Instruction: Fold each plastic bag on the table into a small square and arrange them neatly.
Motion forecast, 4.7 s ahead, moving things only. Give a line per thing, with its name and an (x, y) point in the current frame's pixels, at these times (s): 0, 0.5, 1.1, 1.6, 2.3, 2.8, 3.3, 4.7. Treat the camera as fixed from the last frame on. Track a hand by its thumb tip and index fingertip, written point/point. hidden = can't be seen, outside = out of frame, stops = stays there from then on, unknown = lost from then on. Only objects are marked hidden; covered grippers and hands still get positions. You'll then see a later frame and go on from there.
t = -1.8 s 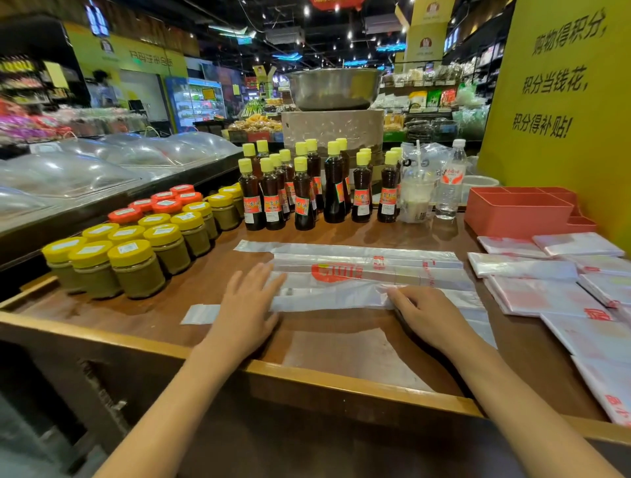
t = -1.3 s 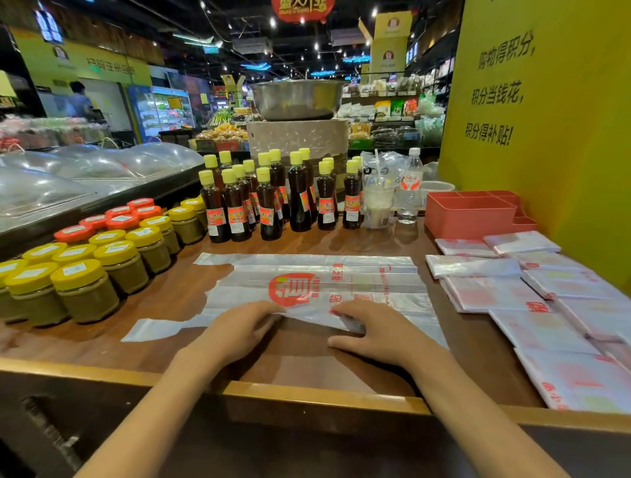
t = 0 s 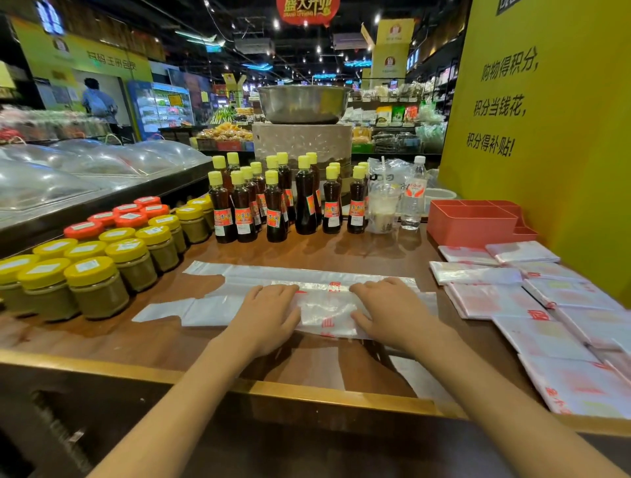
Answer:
translucent white plastic bag with red print: (311, 302) (316, 302) (314, 296) (317, 294) (320, 291) (318, 291) (315, 294) (316, 288)
left hand: (300, 303)/(301, 281) (303, 303)/(302, 300) (308, 301)/(310, 289) (321, 320)/(322, 289) (306, 311)/(320, 290) (306, 318)/(310, 293) (261, 301)/(250, 287) (300, 306)/(311, 295)
right hand: (350, 307)/(350, 289) (360, 307)/(365, 313) (328, 325)/(324, 299) (337, 318)/(341, 301) (341, 313)/(340, 295) (332, 324)/(333, 298) (373, 307)/(385, 288) (345, 311)/(344, 302)

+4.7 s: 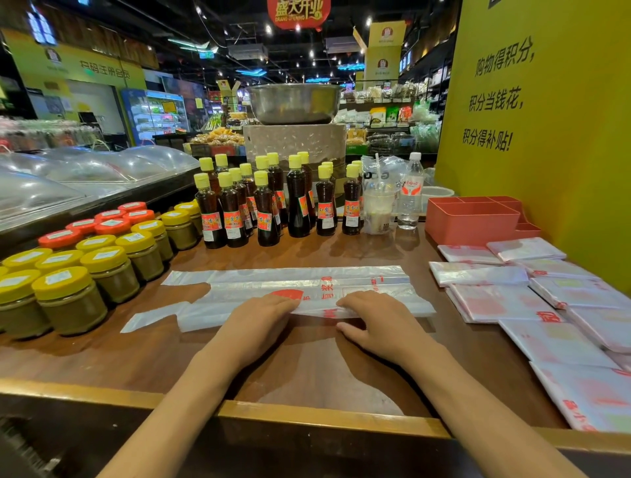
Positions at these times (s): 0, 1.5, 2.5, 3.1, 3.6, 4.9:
translucent white plastic bag with red print: (308, 294) (321, 318) (317, 319) (311, 320) (310, 321) (318, 318)
left hand: (291, 314)/(303, 302) (289, 301)/(281, 311) (308, 326)/(312, 299) (291, 319)/(285, 295) (252, 307)/(245, 290) (313, 338)/(315, 300)
right hand: (340, 318)/(339, 308) (373, 303)/(377, 314) (333, 325)/(339, 299) (384, 313)/(404, 291) (384, 313)/(408, 291) (340, 333)/(345, 297)

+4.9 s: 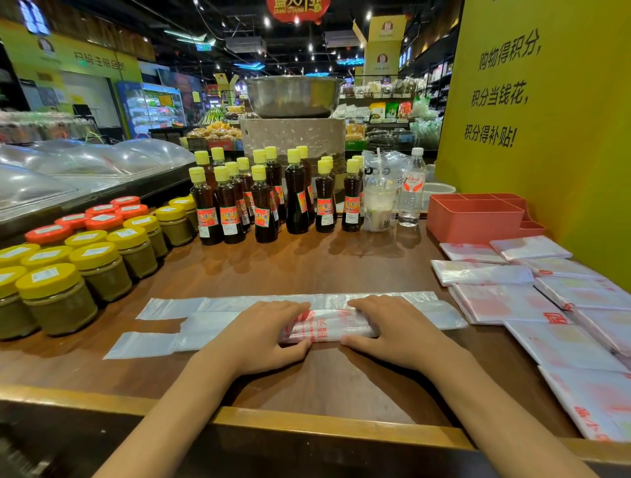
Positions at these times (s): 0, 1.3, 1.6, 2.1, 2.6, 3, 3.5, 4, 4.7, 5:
translucent white plastic bag with red print: (317, 318) (318, 309) (309, 323) (311, 315) (320, 326) (310, 327) (303, 330) (297, 314) (330, 305) (334, 307)
left hand: (312, 340)/(314, 300) (284, 318)/(293, 306) (275, 325)/(284, 315) (299, 288)/(300, 286) (313, 320)/(319, 297) (296, 325)/(293, 299) (267, 334)/(255, 303) (283, 321)/(258, 304) (283, 337)/(310, 325) (315, 338)/(332, 314)
right hand: (340, 335)/(345, 297) (368, 317)/(360, 305) (378, 326)/(377, 324) (366, 290)/(367, 300) (333, 321)/(326, 292) (346, 326)/(349, 299) (393, 322)/(405, 298) (338, 325)/(335, 303) (347, 294)/(344, 286) (351, 297)/(342, 294)

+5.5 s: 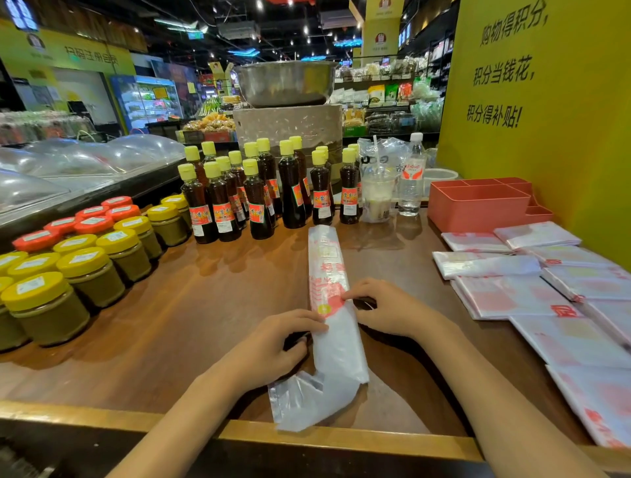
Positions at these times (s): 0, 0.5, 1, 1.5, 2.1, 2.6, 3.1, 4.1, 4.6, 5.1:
translucent white plastic bag with red print: (332, 306) (310, 302) (307, 309) (310, 287) (314, 286) (326, 288) (330, 299) (318, 301) stops
left hand: (306, 338)/(328, 323) (298, 322)/(306, 303) (292, 325)/(306, 321) (301, 315)/(300, 322) (297, 315)/(305, 314) (305, 327)/(314, 318) (320, 340)/(327, 310) (313, 329)/(316, 292) (323, 348)/(320, 304) (327, 367)/(317, 303)
right hand: (348, 310)/(338, 295) (320, 326)/(309, 293) (321, 322)/(302, 317) (324, 314)/(322, 308) (322, 310)/(313, 311) (322, 313)/(309, 281) (338, 302)/(341, 273) (327, 317)/(326, 291) (327, 315)/(325, 285) (337, 314)/(327, 294)

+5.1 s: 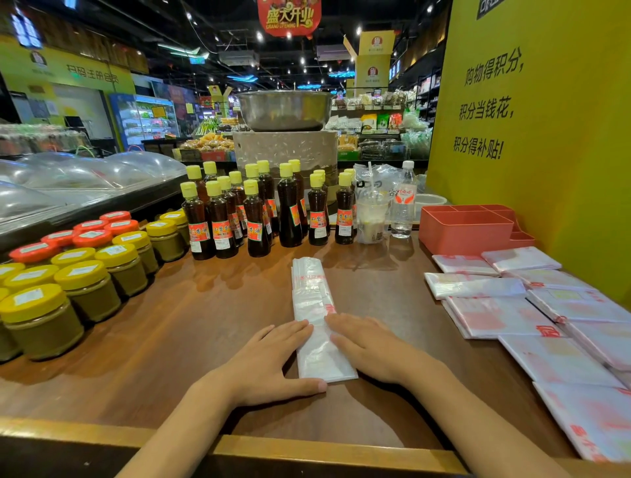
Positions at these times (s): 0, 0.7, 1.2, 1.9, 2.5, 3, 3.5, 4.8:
translucent white plastic bag with red print: (317, 318) (315, 312) (308, 303) (312, 309) (315, 315) (314, 323) (310, 329) (313, 329)
left hand: (325, 383)/(315, 320) (321, 353)/(312, 318) (301, 332)/(310, 314) (305, 324)/(304, 298) (304, 324)/(310, 328) (307, 336)/(304, 307) (305, 334)/(299, 306) (321, 363)/(308, 313)
right hand: (335, 331)/(325, 311) (340, 342)/(326, 318) (331, 316)/(318, 308) (333, 319)/(337, 308) (334, 330)/(327, 304) (324, 328)/(320, 298) (322, 340)/(323, 325) (351, 322)/(325, 314)

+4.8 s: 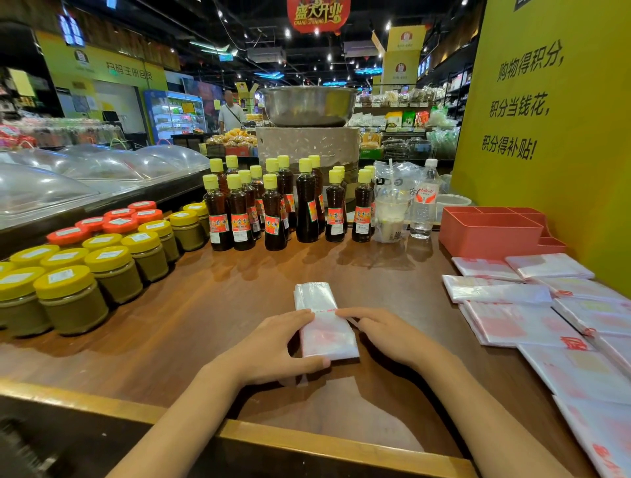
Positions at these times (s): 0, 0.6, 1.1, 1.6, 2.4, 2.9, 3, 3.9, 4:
translucent white plastic bag with red print: (323, 324) (323, 322) (323, 313) (320, 305) (321, 325) (321, 326) stops
left hand: (329, 358)/(319, 309) (328, 354)/(321, 311) (323, 338)/(324, 317) (308, 317)/(310, 307) (322, 331)/(317, 302) (316, 330)/(312, 303) (316, 332)/(314, 300) stops
right hand: (362, 320)/(336, 311) (358, 328)/(332, 311) (338, 323)/(326, 312) (337, 314)/(335, 294) (332, 326)/(330, 293) (334, 331)/(338, 297) (335, 332)/(340, 298) (332, 336)/(330, 306) (332, 335)/(329, 306)

